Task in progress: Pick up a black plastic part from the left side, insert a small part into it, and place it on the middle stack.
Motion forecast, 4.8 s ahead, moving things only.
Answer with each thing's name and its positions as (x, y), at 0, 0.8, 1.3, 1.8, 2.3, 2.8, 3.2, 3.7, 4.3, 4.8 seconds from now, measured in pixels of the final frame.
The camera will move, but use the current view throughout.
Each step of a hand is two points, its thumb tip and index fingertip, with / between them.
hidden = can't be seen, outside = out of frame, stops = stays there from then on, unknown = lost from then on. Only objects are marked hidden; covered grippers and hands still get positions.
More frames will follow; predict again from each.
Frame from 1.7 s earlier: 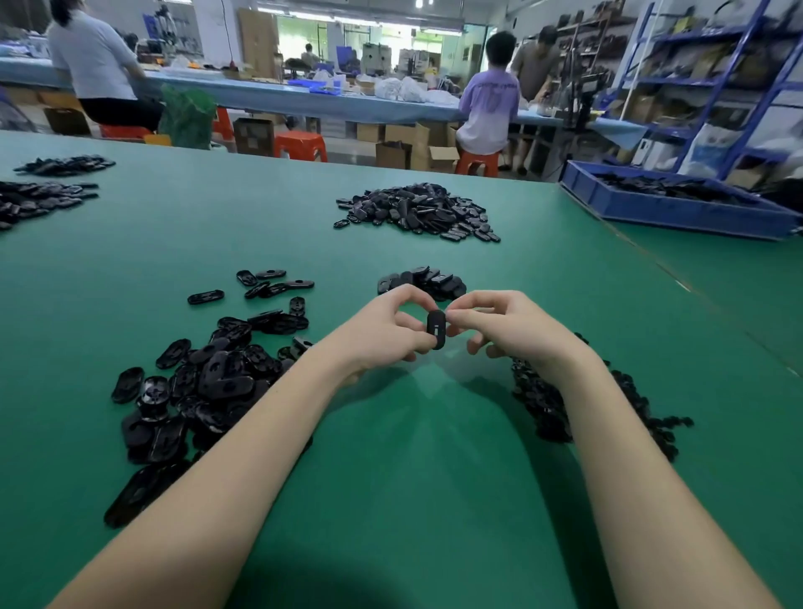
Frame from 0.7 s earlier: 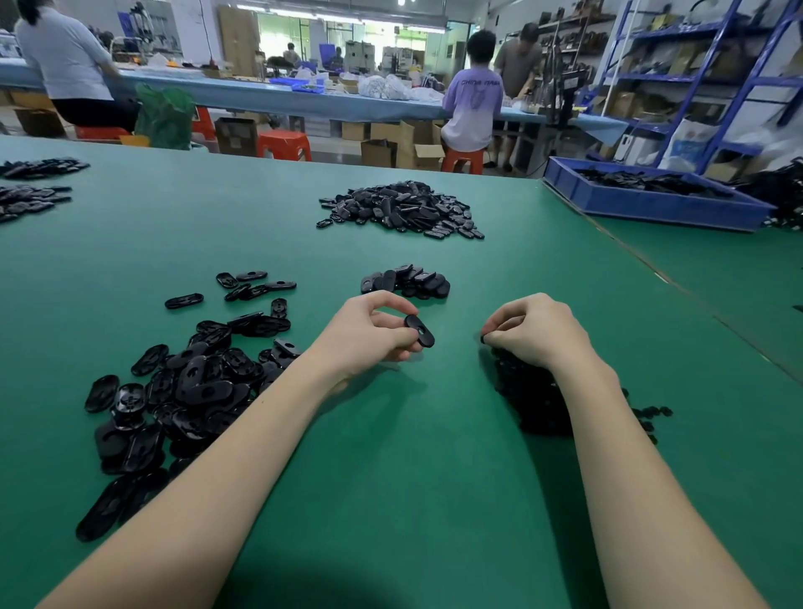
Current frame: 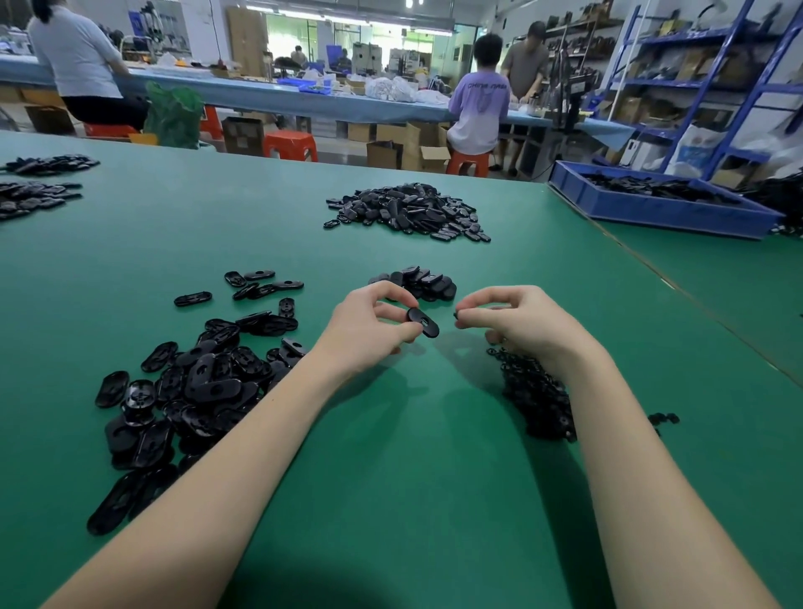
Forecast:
black oval plastic part: (423, 323) (423, 314) (424, 315) (413, 309) (415, 309) (415, 309) (414, 312) (416, 305) (386, 295) (390, 288)
small black insert: (457, 314) (432, 316) (430, 316) hidden hidden hidden hidden hidden hidden hidden
left hand: (419, 326)/(418, 308) (429, 325)/(423, 305) (429, 325)/(425, 308) (413, 319)/(409, 306) (417, 320)/(420, 310) (417, 318)/(420, 307) (417, 321)/(419, 312) (415, 318)/(418, 302) (393, 300)/(379, 295) (392, 272)/(380, 278)
right hand: (458, 319)/(459, 317) (432, 320)/(434, 319) (431, 320)/(437, 319) (418, 312)/(431, 315) (426, 317)/(434, 319) (426, 314)/(434, 315) (424, 317)/(434, 316) (427, 310)/(437, 311) (424, 320)/(426, 327) (424, 331)/(423, 338)

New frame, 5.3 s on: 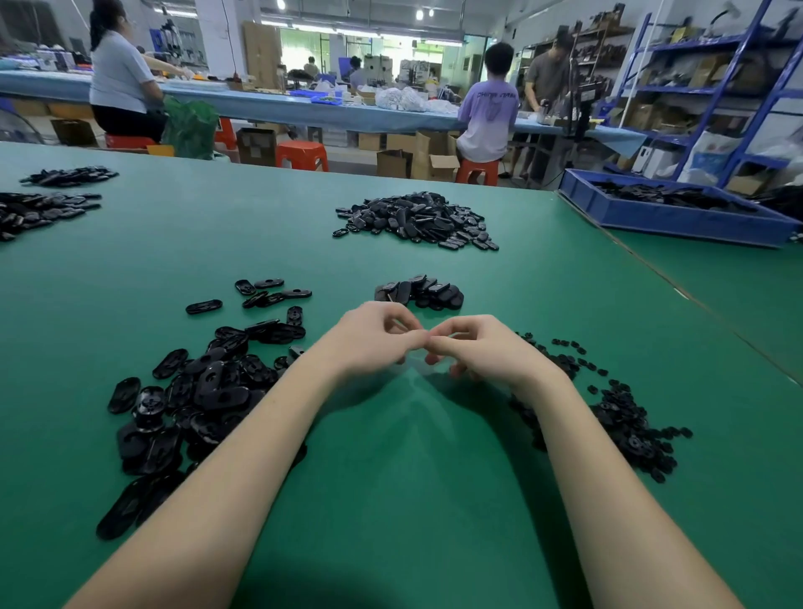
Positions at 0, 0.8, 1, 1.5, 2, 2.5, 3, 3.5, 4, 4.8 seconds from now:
black oval plastic part: (295, 315) (295, 315) (295, 329) (306, 334) (395, 306) (431, 314) (434, 331) (439, 339) (435, 338) (432, 330)
small black insert: hidden hidden hidden hidden hidden hidden hidden (494, 355) (453, 318) (438, 327)
left hand: (430, 332)/(425, 338) (279, 320)/(303, 312) (288, 332)/(304, 317) (301, 333)/(309, 330) (389, 304)/(395, 299) (425, 302)/(434, 313) (426, 334)/(430, 320) (426, 338)/(433, 332) (431, 344)/(433, 333) (426, 345)/(433, 327)
right hand: (423, 337)/(425, 347) (365, 359)/(363, 356) (364, 360)/(364, 360) (364, 360)/(364, 361) (400, 316)/(398, 315) (430, 319)/(442, 316) (506, 333)/(495, 334) (501, 356)/(500, 354) (457, 322)/(457, 319) (444, 328)/(443, 329)

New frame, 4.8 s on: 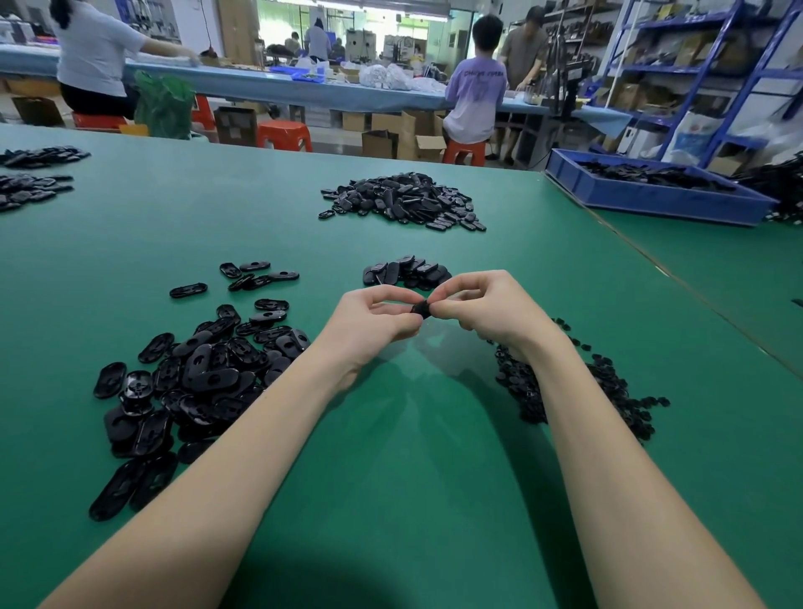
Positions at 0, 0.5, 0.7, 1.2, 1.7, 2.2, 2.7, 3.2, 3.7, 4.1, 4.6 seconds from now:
black oval plastic part: (420, 309) (422, 311) (424, 309) (419, 311) (407, 310) (400, 294) (398, 260) (381, 261) stops
left hand: (414, 324)/(421, 306) (413, 323)/(423, 309) (420, 324)/(425, 313) (419, 314)/(420, 309) (410, 316)/(411, 310) (400, 306)/(394, 295) (403, 260)/(389, 252) (402, 299)/(395, 287) (332, 293)/(339, 300) (294, 315)/(301, 323) (326, 310)/(336, 302)
right hand: (432, 307)/(431, 307) (423, 311)/(434, 308) (422, 319)/(438, 316) (425, 317)/(434, 314) (415, 315)/(428, 317) (422, 289)/(423, 301) (414, 310)/(418, 324) (412, 315)/(416, 326) (377, 327)/(380, 333) (351, 339)/(354, 347) (354, 334)/(356, 330)

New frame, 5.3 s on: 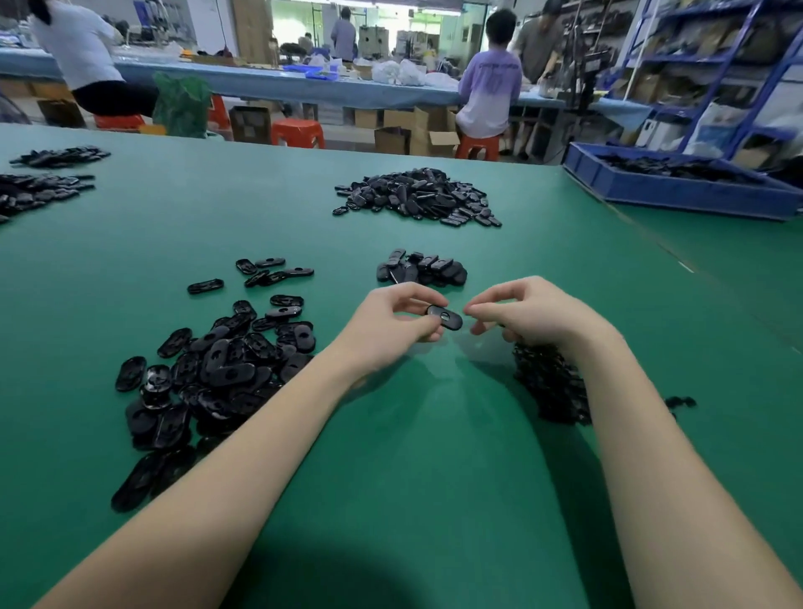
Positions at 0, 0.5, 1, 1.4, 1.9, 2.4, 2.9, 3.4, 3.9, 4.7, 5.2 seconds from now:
black oval plastic part: (444, 318) (443, 321) (439, 309) (437, 306) (439, 306) (435, 309) (429, 308) (427, 309) (420, 312) (405, 263) (402, 257)
small black insert: hidden (503, 325) (462, 300) (446, 301) (448, 304) hidden hidden hidden hidden hidden hidden
left hand: (435, 320)/(442, 310) (433, 328)/(442, 314) (428, 320)/(434, 304) (430, 317)/(436, 301) (432, 318)/(439, 301) (433, 319)/(441, 300) (430, 321)/(437, 307) (429, 320)/(433, 309) (426, 319)/(427, 311) (406, 272)/(399, 264) (406, 255)/(397, 256)
right hand: (471, 311)/(466, 319) (508, 335)/(507, 327) (466, 301)/(455, 300) (449, 309)/(450, 305) (454, 313)/(451, 310) (444, 309)/(446, 304) (432, 312)/(443, 314) (435, 314)/(442, 314) (427, 316)/(443, 320) (430, 319)/(439, 317) (433, 321)/(439, 315)

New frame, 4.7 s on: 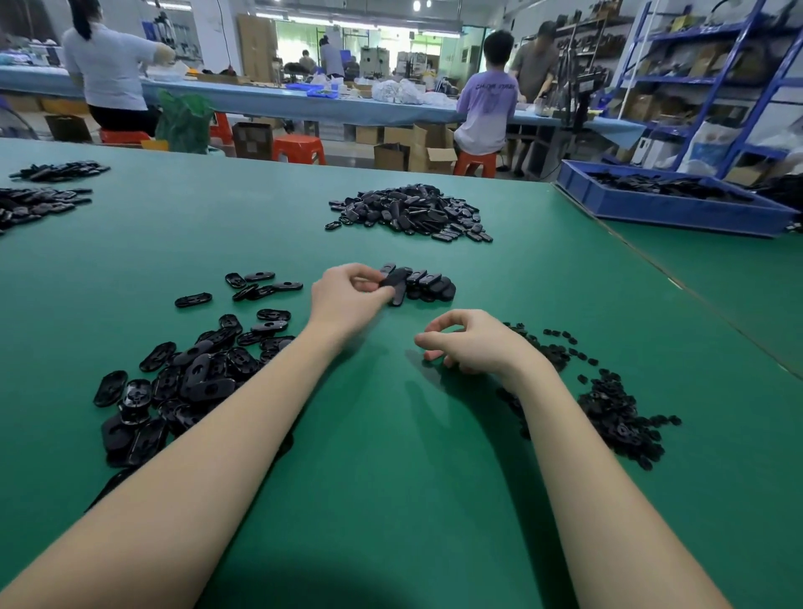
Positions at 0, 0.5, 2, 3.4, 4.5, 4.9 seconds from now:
black oval plastic part: hidden hidden hidden (396, 313) (430, 340) (418, 322)
left hand: (393, 287)/(386, 280) (395, 270)/(386, 272) (298, 333)/(283, 337) (388, 324)/(383, 311) (422, 350)/(430, 327) (411, 329)/(412, 311)
right hand: (416, 334)/(426, 333) (419, 337)/(426, 330) (368, 353)/(372, 356) (400, 324)/(399, 324) (496, 332)/(491, 332) (445, 308)/(440, 302)

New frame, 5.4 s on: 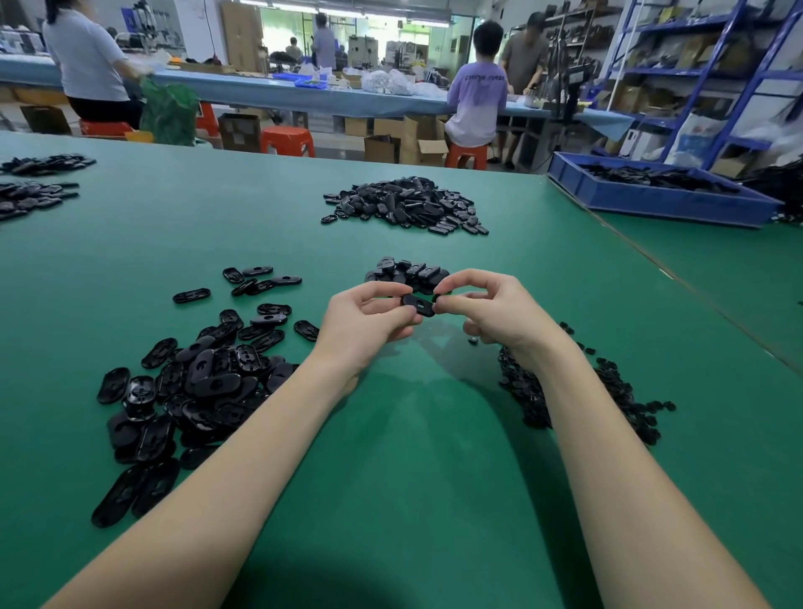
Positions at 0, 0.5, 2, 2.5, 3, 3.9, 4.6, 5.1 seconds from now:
black oval plastic part: (418, 305) (413, 301) (409, 306) (411, 313) (402, 319) (403, 266) (397, 267) (397, 267)
left hand: (414, 314)/(409, 296) (411, 312)/(410, 291) (409, 318)/(405, 302) (413, 324)/(407, 310) (407, 324)/(402, 314) (408, 264)/(397, 260) (381, 304)/(382, 309) (296, 319)/(313, 309)
right hand: (436, 303)/(437, 298) (428, 307)/(427, 301) (416, 311)/(424, 312) (419, 321)/(427, 321) (411, 324)/(423, 327) (458, 325)/(463, 341) (393, 339)/(395, 344) (377, 346)/(380, 352)

